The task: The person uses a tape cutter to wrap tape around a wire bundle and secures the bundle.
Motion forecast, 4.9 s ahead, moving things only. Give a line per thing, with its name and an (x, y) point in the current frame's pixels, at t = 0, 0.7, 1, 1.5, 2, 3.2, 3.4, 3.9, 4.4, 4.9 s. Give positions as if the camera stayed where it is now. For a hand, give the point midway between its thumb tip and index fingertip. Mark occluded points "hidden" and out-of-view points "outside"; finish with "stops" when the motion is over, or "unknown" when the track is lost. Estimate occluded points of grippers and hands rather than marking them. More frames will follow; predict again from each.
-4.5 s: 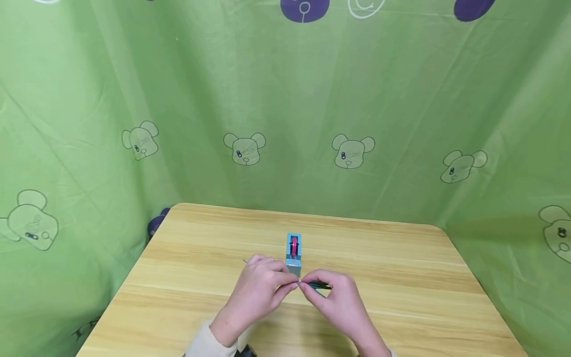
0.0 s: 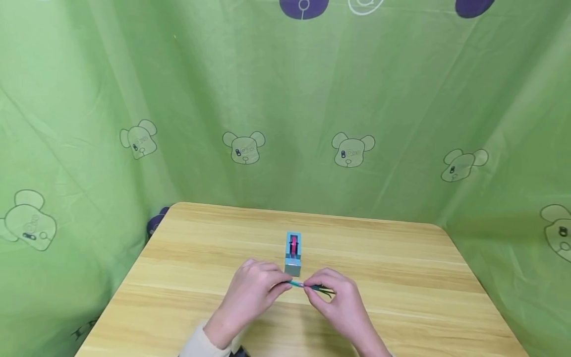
green wire bundle: (294, 284) (294, 291) (293, 292) (292, 298) (290, 306) (287, 320) (286, 321) (285, 325) (284, 329) hidden
left hand: (306, 282) (302, 289) (301, 291) (299, 296) (298, 304) (294, 317) (295, 318) (294, 321) (293, 325) unknown
right hand: (317, 286) (319, 294) (319, 293) (318, 298) (314, 306) (310, 319) (309, 321) (308, 324) (308, 328) unknown

